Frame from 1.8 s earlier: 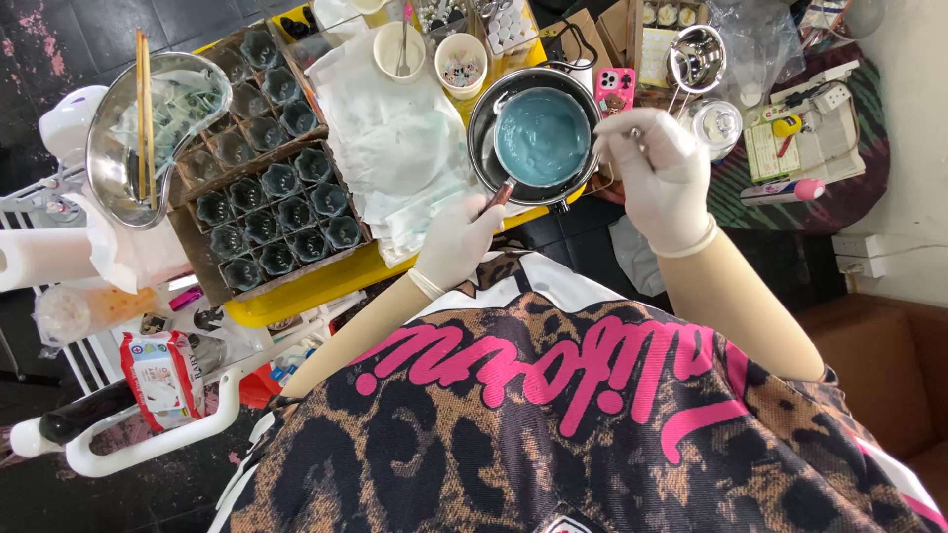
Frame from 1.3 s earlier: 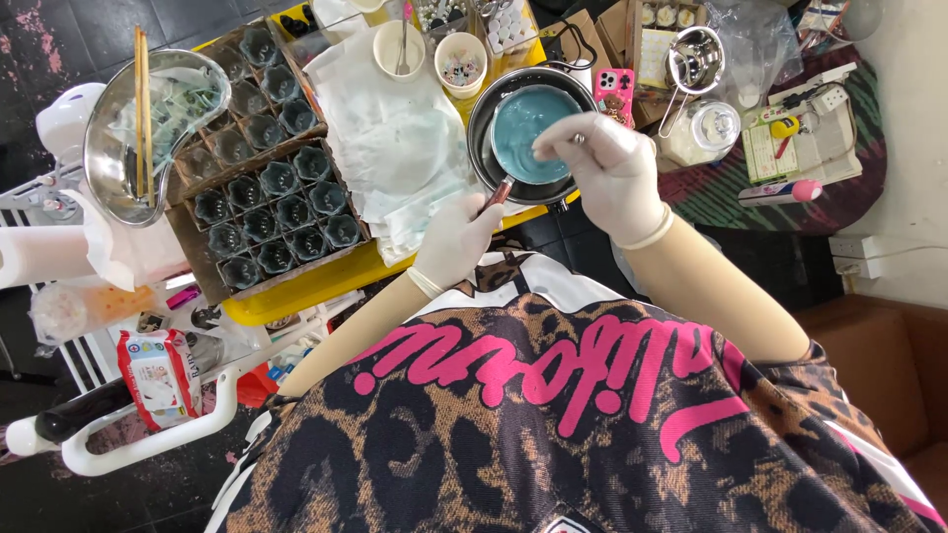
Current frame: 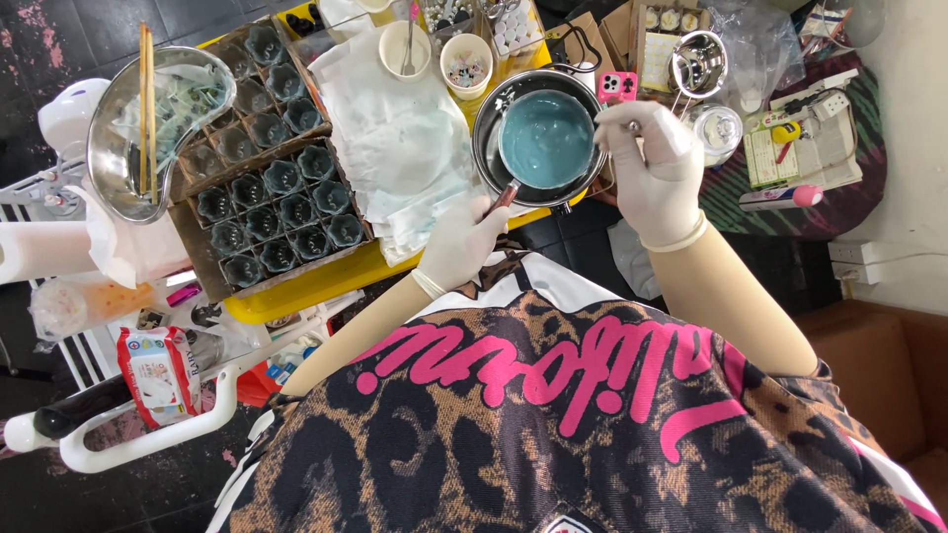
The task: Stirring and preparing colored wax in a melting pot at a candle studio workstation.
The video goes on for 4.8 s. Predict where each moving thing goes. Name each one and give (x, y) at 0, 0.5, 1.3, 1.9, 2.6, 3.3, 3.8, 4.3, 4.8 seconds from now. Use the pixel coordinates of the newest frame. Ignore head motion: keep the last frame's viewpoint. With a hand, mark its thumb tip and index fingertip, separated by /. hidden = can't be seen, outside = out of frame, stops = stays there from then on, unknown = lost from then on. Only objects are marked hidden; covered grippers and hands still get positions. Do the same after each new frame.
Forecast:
thin metal stirring rod: (600, 135) (576, 146) (575, 141) (574, 152) (589, 152) (563, 163) (573, 145) (570, 165) (593, 146)
right hand: (615, 122)/(606, 120) (583, 140)/(572, 140) (583, 135)/(572, 132) (580, 147)/(569, 144) (598, 153)/(589, 145) (566, 160)/(555, 164) (583, 157)/(575, 141) (572, 168)/(563, 164) (598, 156)/(593, 139)

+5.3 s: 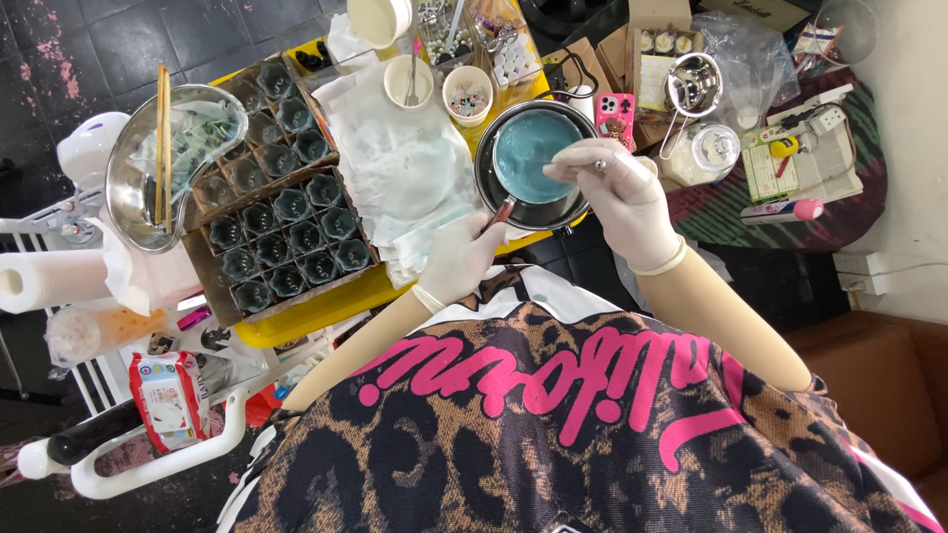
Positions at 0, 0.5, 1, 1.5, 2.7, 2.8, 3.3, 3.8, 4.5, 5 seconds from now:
thin metal stirring rod: (569, 169) (587, 156) (567, 171) (582, 166) (597, 165) (599, 170) (596, 187) (571, 190) (588, 152) (583, 188)
right hand: (583, 173)/(564, 165) (598, 160)/(584, 149) (577, 175)/(571, 171) (580, 171)/(589, 162) (599, 166)/(606, 161) (603, 173)/(608, 166) (605, 198)/(612, 196) (577, 196)/(583, 194) (607, 161)/(610, 158) (587, 190)/(591, 186)

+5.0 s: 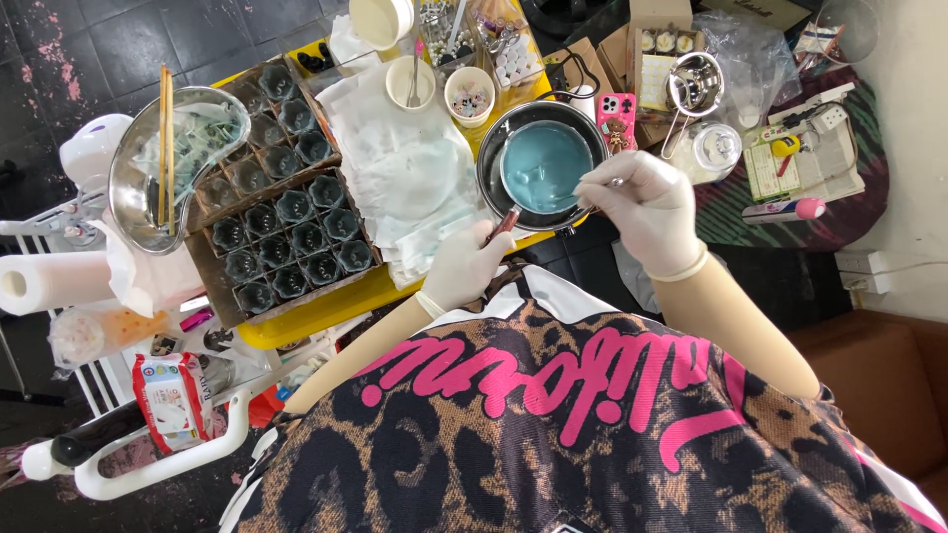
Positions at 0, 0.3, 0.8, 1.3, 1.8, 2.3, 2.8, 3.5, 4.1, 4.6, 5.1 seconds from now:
small melting pot with brown handle and blue wax: (547, 167) (544, 166) (549, 168) (537, 156) (540, 158) (547, 162) (541, 155) (558, 141) (561, 145) (564, 137) (564, 151)
thin metal stirring rod: (584, 188) (573, 179) (597, 180) (590, 174) (609, 155) (597, 171) (590, 183) (613, 185) stops
small folded white tissue: hidden hidden hidden hidden hidden hidden hidden (496, 240) (490, 236) (574, 270) (734, 161)
left hand: (507, 237)/(497, 247) (506, 234)/(500, 243) (507, 239)/(498, 250) (502, 229)/(495, 241) (502, 229)/(496, 241) (507, 230)/(505, 244) (499, 221)/(502, 242) (498, 211)/(505, 213) (495, 217)/(502, 220) (504, 209)/(506, 219) (507, 214)/(505, 232)
right hand: (587, 190)/(592, 186) (576, 179)/(580, 175) (596, 179)/(605, 175) (612, 178)/(620, 172) (652, 165)/(655, 169) (626, 175)/(624, 167) (621, 193)/(634, 172) (517, 284)/(511, 266) (494, 251)/(483, 241) (597, 293)/(584, 285) (752, 167)/(747, 149)

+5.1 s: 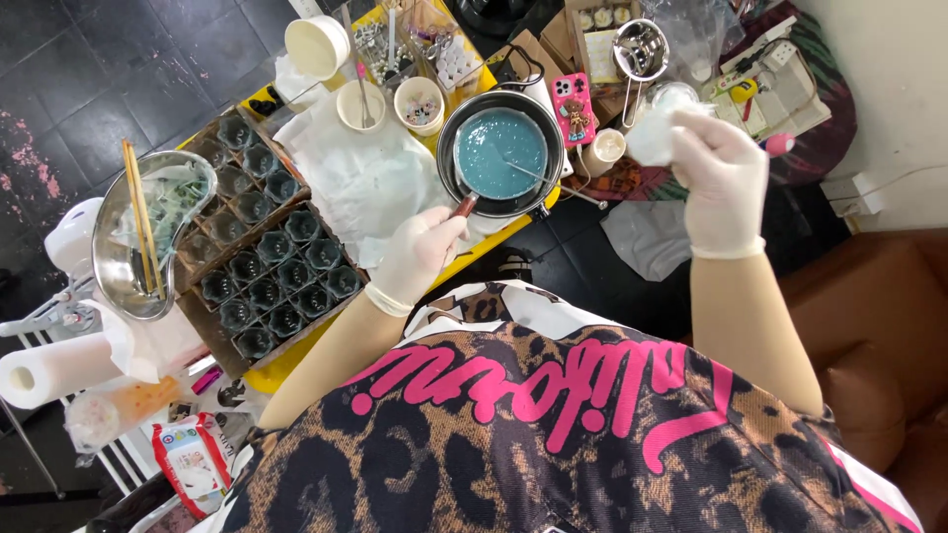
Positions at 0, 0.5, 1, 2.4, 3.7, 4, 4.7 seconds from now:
small folded white tissue: (656, 135) (568, 128) (563, 133) (557, 131) stops
left hand: (459, 224)/(461, 242) (451, 223)/(458, 242) (458, 244)/(460, 249) (456, 230)/(461, 248) (459, 245)/(462, 238) stops
right hand: (677, 137)/(669, 121) (569, 127)/(577, 111) (556, 128)/(570, 121) (550, 131)/(561, 124) stops

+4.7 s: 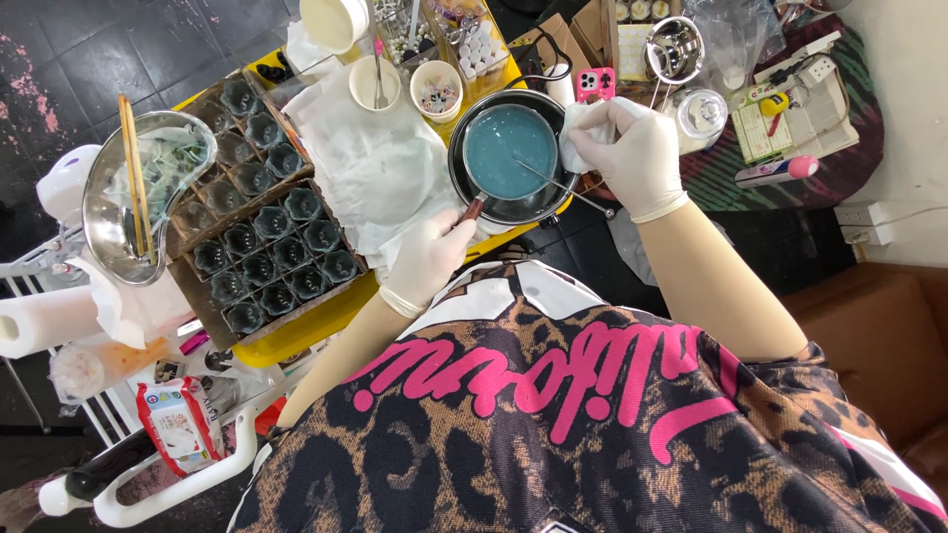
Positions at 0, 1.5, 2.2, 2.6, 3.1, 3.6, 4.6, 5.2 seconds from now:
small folded white tissue: (578, 138) (577, 151) (575, 151) (576, 149) (568, 116) stops
right hand: (573, 138)/(583, 132) (573, 149)/(582, 144) (572, 149)/(581, 143) (573, 147)/(581, 142) (561, 124)/(566, 108) (567, 127)/(561, 108) (565, 124)/(571, 118) (568, 130)/(577, 126)

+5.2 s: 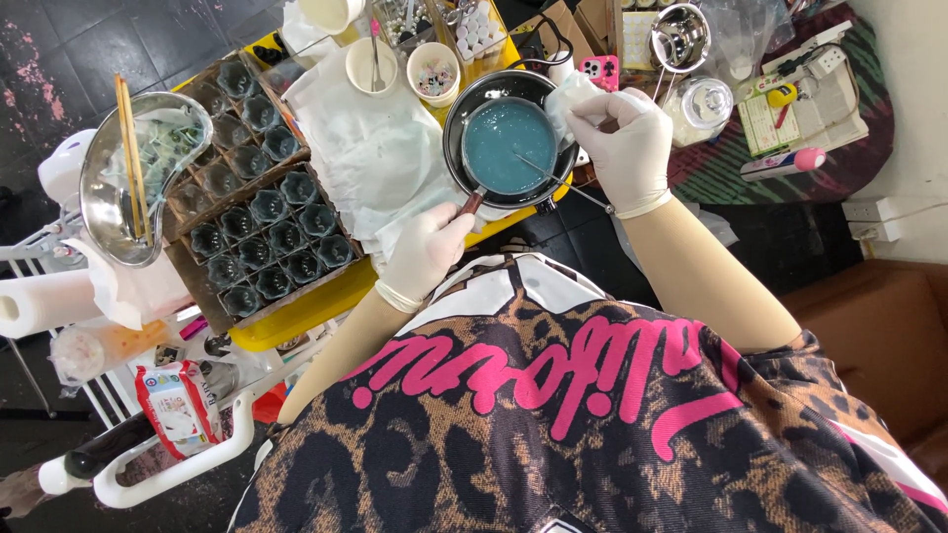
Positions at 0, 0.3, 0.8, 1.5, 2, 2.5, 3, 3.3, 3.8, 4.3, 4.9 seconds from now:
small melting pot with brown handle and blue wax: (510, 147) (510, 147) (510, 146) (510, 147) (513, 150) (516, 149) (515, 150) (485, 185) (520, 160) (519, 147) (517, 146)
small folded white tissue: (567, 105) (568, 107) (565, 108) (577, 100) (581, 92) (572, 65) (357, 88) (361, 151) (390, 164) stops
left hand: (465, 236)/(471, 234) (462, 237)/(473, 228) (461, 236)/(472, 231) (459, 239)/(471, 229) (464, 236)/(474, 230) (473, 226)/(479, 235) (479, 219)/(484, 232) (479, 216)/(485, 227) (480, 221)/(485, 232) stops
right hand: (572, 121)/(581, 116) (574, 121)/(587, 99) (571, 121)/(585, 103) (581, 107)/(587, 77) (591, 93)/(588, 64) (578, 67)/(572, 39) (375, 112)/(357, 94) (375, 162)/(352, 160) (474, 121)/(474, 122) (648, 217)/(631, 168) (581, 219)/(574, 198)

